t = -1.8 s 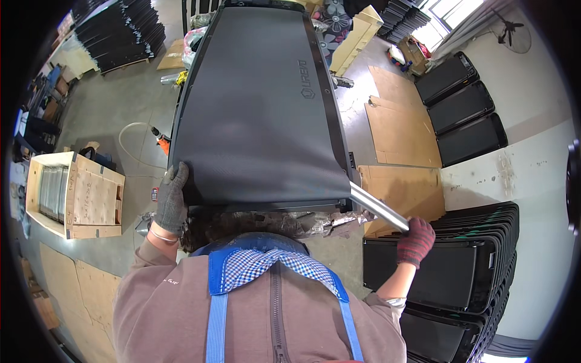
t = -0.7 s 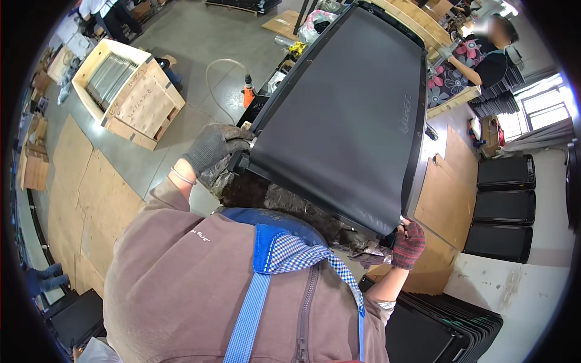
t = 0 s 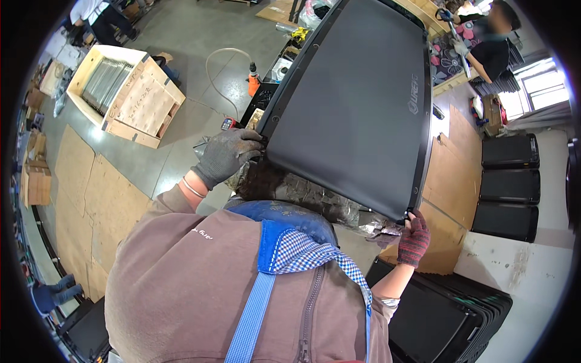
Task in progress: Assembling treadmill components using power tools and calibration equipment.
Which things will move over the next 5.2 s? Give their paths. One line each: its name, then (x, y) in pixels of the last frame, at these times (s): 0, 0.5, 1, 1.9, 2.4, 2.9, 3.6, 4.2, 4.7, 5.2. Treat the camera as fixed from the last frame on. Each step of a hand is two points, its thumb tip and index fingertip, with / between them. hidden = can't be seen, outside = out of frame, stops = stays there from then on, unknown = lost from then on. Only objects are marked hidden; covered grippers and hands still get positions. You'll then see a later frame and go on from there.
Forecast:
silver metal roller: (408, 217) (397, 221) (400, 220) (266, 149) stops
blue cordless drill: (231, 124) (231, 124) (234, 129) (208, 82) (251, 139) (283, 238) (296, 255) (294, 255) (281, 226) (283, 210)
left hand: (258, 151)/(261, 146) (238, 123)/(238, 111) (239, 126)/(239, 125) (222, 114)/(222, 91) (214, 178)/(224, 176) (259, 144)/(264, 140) (270, 174)/(272, 176) (263, 176)/(267, 177) (259, 158)/(262, 161) (248, 105)/(257, 107)
right hand: (406, 223)/(408, 215) (399, 222)/(405, 223) (404, 223)/(409, 224) (331, 208)/(348, 201) (249, 176)/(292, 137) (279, 221)/(298, 217) (274, 232)/(303, 227) (272, 232)/(303, 226) (275, 216)/(291, 207) (280, 202)/(290, 192)

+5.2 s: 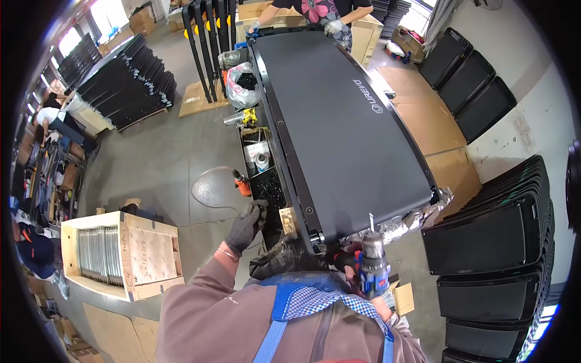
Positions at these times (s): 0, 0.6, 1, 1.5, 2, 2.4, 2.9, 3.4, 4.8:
blue cordless drill: (372, 268) (352, 263) (371, 268) (419, 264) (423, 254) (423, 242) (432, 239) (429, 238) (388, 291)
long dark bolt: hidden (302, 242) (324, 260) (395, 229) (426, 212) (425, 204) (420, 199) (417, 197) hidden
left hand: (261, 210)/(268, 205) (301, 244)/(304, 240) (326, 266)/(325, 254) (398, 234)/(395, 228) (429, 213)/(430, 214) (424, 215)/(424, 210) (405, 204)/(421, 183) (408, 203)/(422, 183) (363, 272)/(364, 265)
right hand: (351, 262)/(353, 250) (347, 273)/(345, 259) (370, 281)/(363, 260) (410, 275)/(413, 256) (414, 262)/(421, 253) (413, 254)/(420, 243) (427, 253)/(428, 243) (421, 250)/(425, 241) (380, 302)/(382, 290)

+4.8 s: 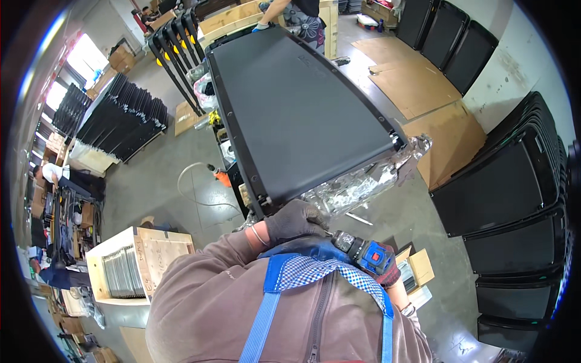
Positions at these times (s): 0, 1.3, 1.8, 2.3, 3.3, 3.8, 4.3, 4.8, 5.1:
blue cordless drill: (367, 254) (318, 277) (316, 277) (313, 275) (308, 269) (303, 264) (301, 262) (323, 258) (391, 218)
long dark bolt: (321, 230) (283, 228) (282, 227) (280, 225) (281, 214) (276, 211) (275, 209) hidden hidden
left hand: (323, 233)/(324, 226) (288, 233)/(296, 225) (287, 230)/(295, 225) (287, 227)/(291, 228) (267, 193)/(291, 201) (278, 194)/(292, 201) (260, 193)/(292, 204) (256, 203)/(303, 199) (279, 227)/(292, 189)
right hand: (361, 268)/(360, 254) (307, 281)/(312, 270) (306, 283)/(310, 270) (302, 279)/(304, 271) (293, 271)/(302, 255) (291, 263)/(300, 250) (292, 261)/(301, 246) (318, 259)/(323, 245) (374, 230)/(380, 216)

